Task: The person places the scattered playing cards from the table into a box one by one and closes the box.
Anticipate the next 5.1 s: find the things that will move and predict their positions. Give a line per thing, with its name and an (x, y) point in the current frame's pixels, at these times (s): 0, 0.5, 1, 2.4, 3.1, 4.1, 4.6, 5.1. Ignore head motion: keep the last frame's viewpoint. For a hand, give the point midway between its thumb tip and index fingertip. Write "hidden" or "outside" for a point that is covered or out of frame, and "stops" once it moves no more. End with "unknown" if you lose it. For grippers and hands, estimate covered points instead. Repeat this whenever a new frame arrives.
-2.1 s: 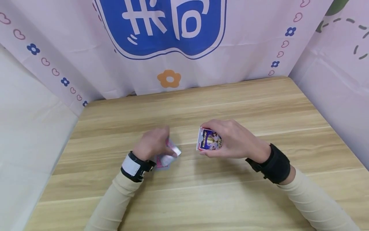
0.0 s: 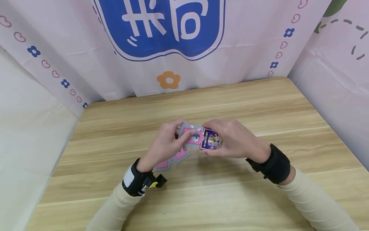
pink-backed playing card: (194, 137) (197, 131) (202, 131) (201, 139) hidden hidden hidden hidden
pink-backed playing card: (179, 152) (179, 152) (179, 152) (179, 152) (179, 152) (177, 148) (184, 136) (188, 132)
left hand: (189, 132) (181, 127) (187, 132) (192, 142) (172, 149) (173, 143) (177, 131) (183, 127)

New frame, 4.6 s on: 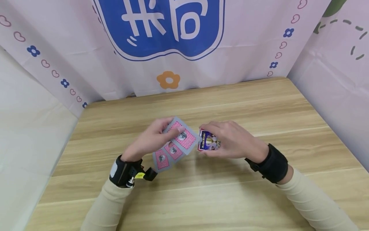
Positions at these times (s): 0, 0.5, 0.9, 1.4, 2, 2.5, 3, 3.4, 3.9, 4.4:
pink-backed playing card: (183, 135) (187, 131) (193, 130) (195, 133) (200, 130) (200, 132) (202, 133) (201, 136) hidden hidden
left hand: (177, 130) (182, 127) (187, 124) (191, 128) (185, 126) (188, 130) (192, 133) (194, 136) (194, 137) (179, 133)
right hand: (196, 141) (196, 141) (198, 137) (196, 139) (199, 134) (197, 136) (197, 136) (197, 139) stops

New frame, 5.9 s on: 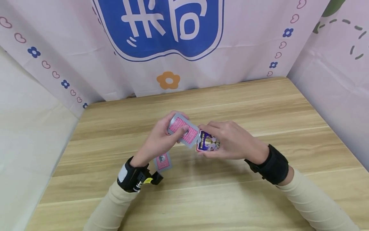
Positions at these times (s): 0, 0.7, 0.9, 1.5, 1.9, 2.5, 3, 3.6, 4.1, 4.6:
purple playing card box: (210, 142) (211, 140) (210, 140) (213, 135) (213, 134) (211, 137) (211, 138) (209, 141) stops
pink-backed playing card: (184, 131) (192, 131) (192, 132) (199, 128) (199, 130) (200, 134) hidden hidden hidden hidden
pink-backed playing card: (163, 159) (163, 159) (163, 159) (163, 159) (163, 159) (163, 159) (163, 159) (163, 160) (180, 140) (181, 135)
left hand: (183, 124) (190, 124) (192, 126) (186, 126) (188, 128) (191, 136) (190, 136) (159, 158) (176, 137) (180, 127)
right hand: (195, 141) (195, 138) (194, 138) (198, 134) (197, 134) (195, 136) (195, 138) (194, 140) stops

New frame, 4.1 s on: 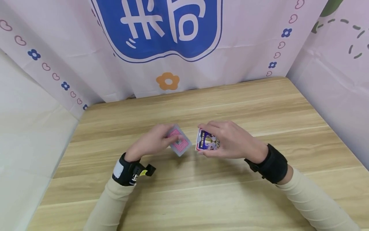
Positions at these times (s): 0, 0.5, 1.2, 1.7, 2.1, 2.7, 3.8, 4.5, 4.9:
purple playing card box: (209, 141) (209, 142) (209, 142) (213, 135) (212, 136) (210, 138) (207, 141) (214, 125) (206, 109)
pink-backed playing card: (179, 141) (179, 136) (187, 132) (199, 129) (202, 132) (201, 136) hidden hidden hidden
left hand: (175, 138) (179, 128) (184, 124) (182, 124) (189, 132) (191, 138) (188, 143) (193, 146) (186, 117)
right hand: (194, 140) (194, 142) (193, 141) (197, 134) (196, 135) (195, 137) (191, 141) (200, 121) (210, 99)

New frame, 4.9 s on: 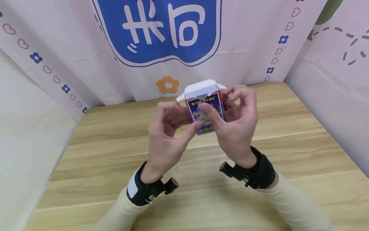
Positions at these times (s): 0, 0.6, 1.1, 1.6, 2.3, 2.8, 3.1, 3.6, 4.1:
purple playing card box: (206, 112) (201, 114) (200, 122) stops
left hand: (186, 120) (178, 111) (182, 119) (177, 116) (201, 123) (203, 125) (203, 126) (203, 126) (199, 124)
right hand: (210, 103) (201, 98) (196, 108) (196, 108) (207, 100) stops

